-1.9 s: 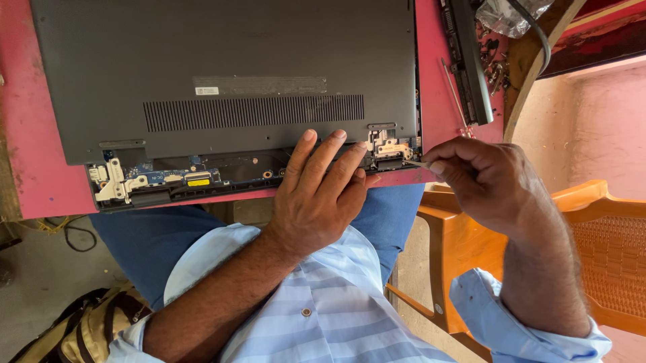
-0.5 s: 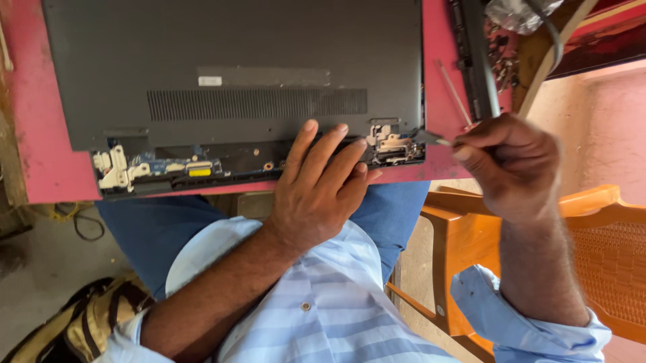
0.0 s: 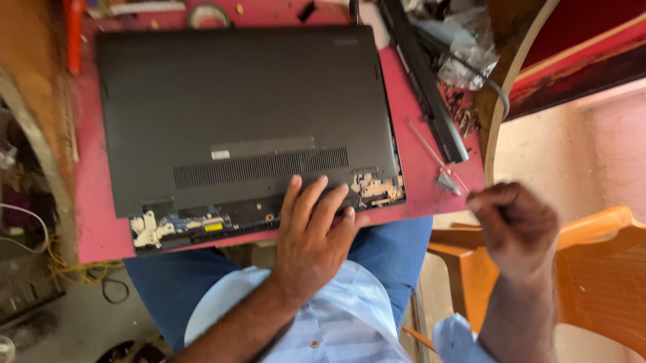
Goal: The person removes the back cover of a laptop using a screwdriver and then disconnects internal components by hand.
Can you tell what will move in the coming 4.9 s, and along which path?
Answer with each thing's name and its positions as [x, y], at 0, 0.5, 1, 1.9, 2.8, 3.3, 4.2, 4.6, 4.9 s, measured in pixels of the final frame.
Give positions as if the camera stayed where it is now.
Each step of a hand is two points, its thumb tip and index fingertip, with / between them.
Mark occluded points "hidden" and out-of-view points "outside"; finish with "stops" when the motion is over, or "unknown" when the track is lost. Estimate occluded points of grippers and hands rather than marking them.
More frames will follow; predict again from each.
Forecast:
metal tweezers: [451, 185] [380, 220] [459, 150] [468, 139] [416, 213] [384, 258] hidden hidden hidden
small black hinge cover: hidden hidden hidden [334, 17] hidden hidden [256, 4] [276, 3] [276, 3]
left hand: [368, 224]/[349, 213] [367, 224]/[367, 212] outside [334, 19]/[334, 2] [295, 283]/[283, 278] [276, 251]/[271, 233] outside [122, 166]/[88, 141] [66, 200]/[41, 145]
right hand: [473, 202]/[476, 202] [391, 229]/[401, 219] [459, 155]/[465, 146] [475, 142]/[478, 135] [307, 284]/[301, 272] [365, 226]/[372, 227] [406, 154]/[407, 145] [411, 155]/[413, 150] [443, 161]/[446, 156]

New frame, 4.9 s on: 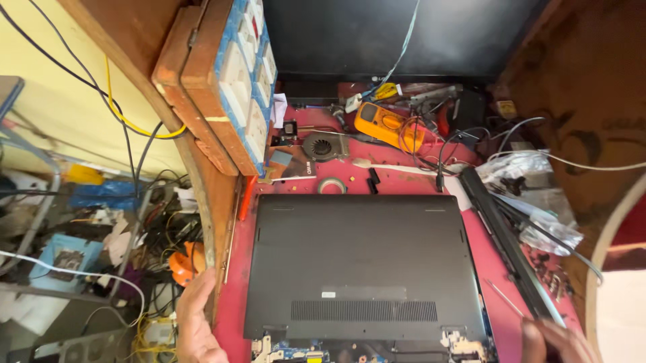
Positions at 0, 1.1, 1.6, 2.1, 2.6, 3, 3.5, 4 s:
metal tweezers: hidden [451, 80] [392, 112] [383, 125] [344, 149] [369, 110] [348, 168] [305, 164]
yellow multimeter: [390, 127] [425, 77] [385, 91] [388, 98] [406, 118] stops
laptop cooling fan with heatsink: [325, 147] [325, 147] [325, 147] [325, 147] [327, 143] [343, 109] [335, 142] hidden
dark printed card: [290, 164] [290, 164] [290, 164] [290, 164] [290, 164] [290, 164] [290, 164] [280, 142]
left hand: [219, 332]/[206, 280] [216, 298]/[208, 283] [213, 302]/[207, 287] [209, 313]/[207, 298] [206, 327]/[206, 307] [205, 329]/[207, 307] [211, 329]/[206, 306] [220, 332]/[207, 297]
right hand: [524, 330]/[527, 325] [445, 115]/[447, 57] [392, 122]/[393, 92] [388, 137]/[391, 115] [347, 160]/[335, 132] [367, 119]/[355, 97] [359, 164]/[347, 149] [315, 162]/[308, 150]

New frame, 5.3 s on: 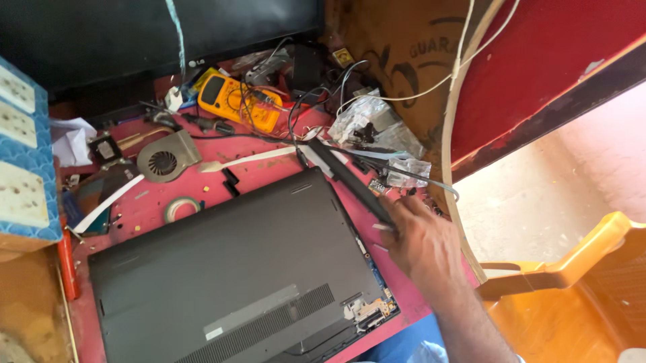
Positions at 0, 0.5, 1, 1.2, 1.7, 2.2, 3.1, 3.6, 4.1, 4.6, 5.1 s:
metal tweezers: [382, 228] [383, 246] [365, 194] [359, 177] [346, 141] [353, 210] outside outside outside outside outside
long black laptop battery: [353, 185] [362, 195] [368, 210] stops
clear plastic bags: [382, 139] [382, 139] [376, 129] [364, 121] [362, 120] hidden hidden hidden hidden [392, 182] [392, 182]
right hand: [380, 233]/[383, 198] [381, 245]/[386, 213] [378, 169]/[377, 161] [364, 156]/[370, 146] [353, 145]/[367, 129] [359, 148]/[364, 140] outside outside outside outside outside

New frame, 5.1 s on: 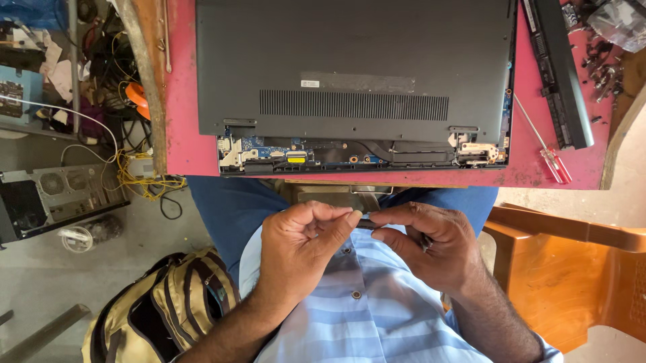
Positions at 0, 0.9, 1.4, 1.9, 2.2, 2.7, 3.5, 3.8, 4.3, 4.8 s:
metal tweezers: [428, 242] [502, 225] [547, 214] [558, 207] [555, 208] [556, 206] [516, 213] [489, 188] [469, 189] [469, 194]
small black hinge cover: [365, 223] [395, 221] [435, 185] [475, 149] [473, 151] [472, 156] [473, 157] [466, 153] [446, 157] [448, 166]
left hand: [354, 221]/[350, 216] [390, 229]/[386, 213] [452, 174]/[468, 157] [459, 154]/[472, 146] [459, 156]/[471, 147] [456, 158]/[472, 153] [451, 162]/[471, 154] [445, 158]/[466, 148] [384, 182]/[402, 171] [276, 249]/[284, 238]
right hand: [377, 239]/[379, 218] [405, 236]/[409, 218] [505, 176]/[528, 163] [523, 172]/[540, 163] [522, 172]/[539, 160] [521, 171]/[540, 157] [501, 181]/[508, 158] [486, 162]/[477, 147] [459, 164]/[460, 156] [453, 158]/[462, 161]

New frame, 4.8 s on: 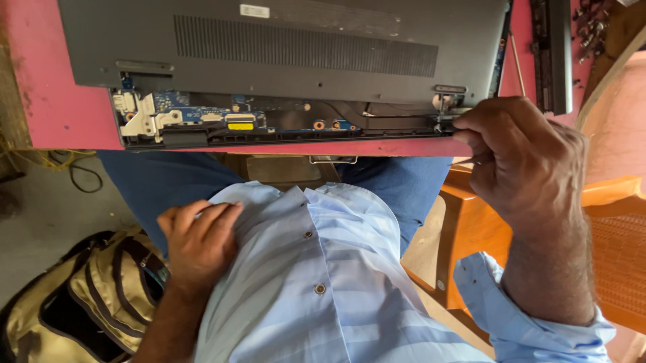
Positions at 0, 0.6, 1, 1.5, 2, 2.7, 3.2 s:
metal tweezers: [470, 161] [467, 162] [459, 171] [461, 157] [473, 166] [492, 180] [478, 156]
small black hinge cover: [448, 126] [437, 124] [440, 125] [436, 123] [466, 145] [449, 130] [436, 120]
left hand: [227, 218]/[238, 205] [203, 206]/[205, 198] [203, 206]/[206, 198] [206, 209]/[207, 203] [349, 230]/[360, 199] [449, 135]/[445, 112] [405, 115]/[390, 94]
right hand: [456, 116]/[468, 121] [449, 123]/[450, 119] [448, 126]/[452, 120] [444, 119]/[452, 117] [468, 155]/[468, 131] [456, 133]/[458, 128] [452, 116]/[453, 109]

